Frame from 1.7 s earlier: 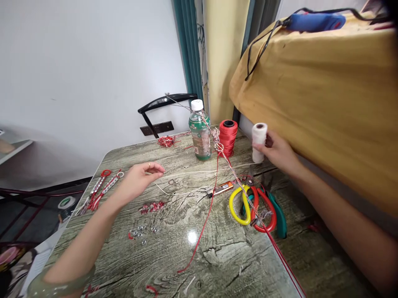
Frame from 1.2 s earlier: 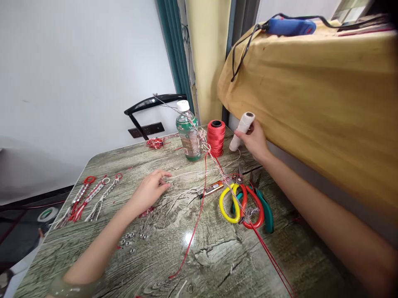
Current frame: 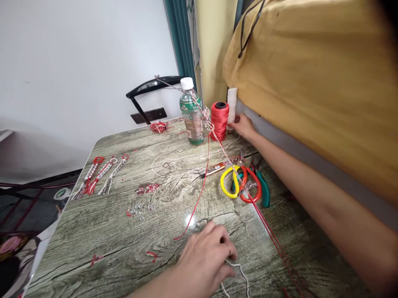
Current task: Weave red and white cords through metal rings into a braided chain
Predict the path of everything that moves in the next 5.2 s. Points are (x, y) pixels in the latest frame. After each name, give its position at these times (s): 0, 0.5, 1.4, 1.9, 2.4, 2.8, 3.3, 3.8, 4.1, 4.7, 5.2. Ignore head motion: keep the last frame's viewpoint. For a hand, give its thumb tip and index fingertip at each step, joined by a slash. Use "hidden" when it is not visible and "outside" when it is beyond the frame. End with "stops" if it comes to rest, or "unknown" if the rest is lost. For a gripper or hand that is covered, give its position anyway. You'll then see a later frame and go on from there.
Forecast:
white cord spool: (231, 108) (242, 107) (229, 124) stops
white cord length: (239, 269) (227, 251) (223, 221) (242, 97) (216, 136) (215, 142) (216, 136) (217, 130) (215, 133) stops
red cord length: (203, 182) (203, 182) (203, 182) (203, 182) (203, 182) (203, 182) (212, 149) (215, 146) (211, 146) stops
left hand: (237, 277)/(235, 256) (228, 259)/(227, 253) (225, 221)/(225, 225) (196, 125)/(200, 136) (174, 161)/(178, 167) (183, 154)/(184, 152) (213, 130)/(212, 133) (217, 130)/(216, 138) (213, 132)/(214, 136) (217, 133)/(215, 135) (217, 134)/(213, 136)
right hand: (230, 121)/(231, 118) (232, 119)/(234, 115) (237, 107)/(235, 109) (289, 86)/(289, 109) (266, 114)/(261, 123) (240, 131)/(235, 132) (223, 137)/(224, 143) (222, 128)/(225, 134) (221, 131)/(224, 137) (220, 131)/(223, 137) (218, 130)/(217, 136)

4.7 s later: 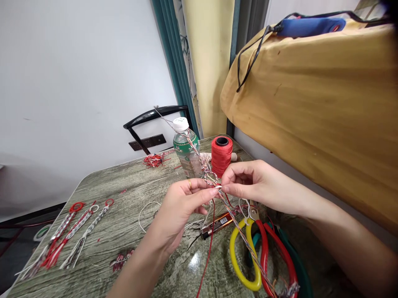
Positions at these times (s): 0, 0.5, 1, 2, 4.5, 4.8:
red cord length: (215, 203) (213, 204) (213, 190) (214, 186) (205, 267) (232, 222)
left hand: (220, 190)/(218, 190) (219, 190)/(215, 191) (217, 188)/(208, 190) (212, 199)/(206, 198) unknown
right hand: (225, 187)/(228, 194) (221, 186)/(220, 190) (225, 187)/(226, 191) (223, 195)/(222, 210) outside/(358, 281) (252, 219)/(249, 225)

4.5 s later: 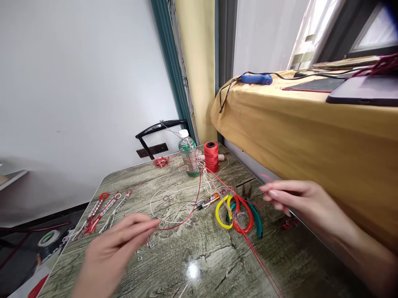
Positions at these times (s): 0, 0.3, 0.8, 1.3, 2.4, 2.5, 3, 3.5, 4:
red cord length: (198, 197) (212, 183) (209, 181) (209, 182) (213, 182) stops
right hand: (267, 193)/(258, 193) (221, 178)/(221, 184) (216, 181)/(215, 186) (213, 182)/(213, 187) (215, 180)/(214, 177) (216, 180)/(214, 175) (217, 180)/(214, 172) (220, 184)/(212, 173) (217, 180)/(213, 182)

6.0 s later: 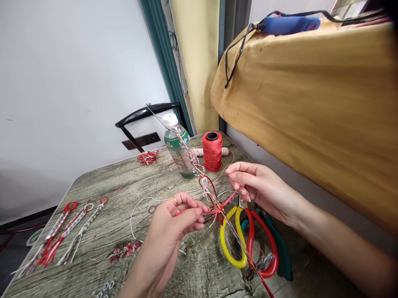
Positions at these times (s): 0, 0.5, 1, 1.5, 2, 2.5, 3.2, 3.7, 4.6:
red cord length: (218, 207) (217, 205) (217, 206) (217, 207) (215, 214) (217, 225) (199, 235) (199, 242) (202, 244)
small metal ring: hidden hidden hidden hidden hidden hidden hidden (127, 286) (193, 246)
left hand: (204, 206)/(199, 208) (214, 197)/(209, 192) (191, 202)/(189, 203) (178, 207)/(177, 202) (169, 216)/(170, 204) (171, 246)/(166, 241) (193, 274)/(196, 268) (125, 294)/(131, 283) (197, 251)/(195, 236)
right hand: (229, 176)/(225, 175) (217, 192)/(216, 198) (248, 172)/(244, 171) (247, 175)/(246, 176) (251, 189)/(243, 182) (258, 190)/(250, 187) outside outside outside

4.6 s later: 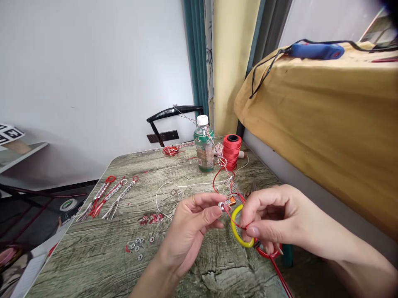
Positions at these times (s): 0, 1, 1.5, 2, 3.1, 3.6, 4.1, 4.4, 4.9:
red cord length: (229, 203) (241, 197) (245, 193) (247, 190) (238, 189) (236, 192) (236, 192) (240, 191) (236, 192)
small metal ring: (221, 205) (210, 216) (197, 208) (186, 202) (241, 206) (240, 203) (239, 205) (253, 195) (246, 197)
left hand: (225, 208)/(223, 200) (216, 218)/(212, 215) unknown
right hand: (245, 240)/(246, 234) (274, 202)/(275, 203) (287, 187)/(287, 191) (284, 169)/(277, 168) (250, 220)/(239, 203) (249, 212)/(242, 204) (247, 217)/(239, 208) (253, 202)/(246, 191) (247, 203)/(239, 190)

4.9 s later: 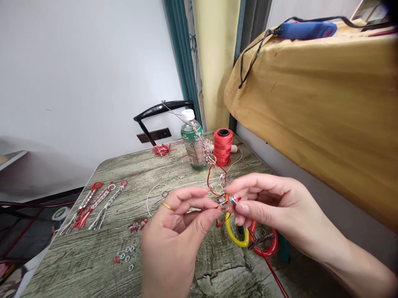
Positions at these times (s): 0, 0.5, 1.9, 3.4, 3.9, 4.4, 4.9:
red cord length: (224, 195) (224, 195) (224, 197) (248, 212) (244, 220) (246, 214) (242, 217)
small metal ring: (234, 201) (230, 206) (224, 213) (241, 228) (243, 243) (247, 217) (247, 217)
left hand: (216, 208)/(208, 193) (217, 211)/(218, 205) (223, 215)/(217, 204) (252, 230)/(249, 222) (230, 249)/(255, 249) (234, 288)/(272, 295) unknown
right hand: (235, 208)/(226, 193) (233, 215)/(225, 206) (228, 225)/(222, 214) (271, 194)/(268, 205) (290, 186)/(287, 187) (315, 165)/(312, 167) (269, 197)/(260, 192)

